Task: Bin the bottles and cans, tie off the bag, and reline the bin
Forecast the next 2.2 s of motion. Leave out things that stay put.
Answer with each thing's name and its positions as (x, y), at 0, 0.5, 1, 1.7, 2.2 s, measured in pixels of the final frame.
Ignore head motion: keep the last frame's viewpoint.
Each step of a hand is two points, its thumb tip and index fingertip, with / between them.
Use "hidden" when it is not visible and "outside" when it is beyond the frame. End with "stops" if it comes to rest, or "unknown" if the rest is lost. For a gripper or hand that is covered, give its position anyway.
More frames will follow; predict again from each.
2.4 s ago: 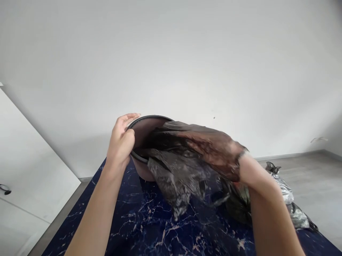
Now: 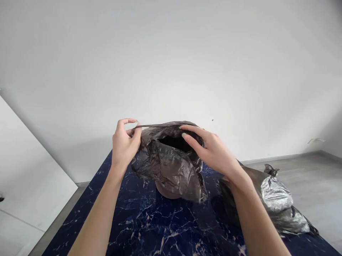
small mauve waste bin: (172, 166) (172, 166) (172, 166) (172, 166) (178, 155)
thin black bin liner: (170, 155) (172, 153) (172, 154) (172, 153) (177, 147)
right hand: (184, 135)/(180, 128) (205, 121)/(187, 123) (203, 123)/(189, 126) (170, 163)/(172, 151) (180, 149)/(181, 149)

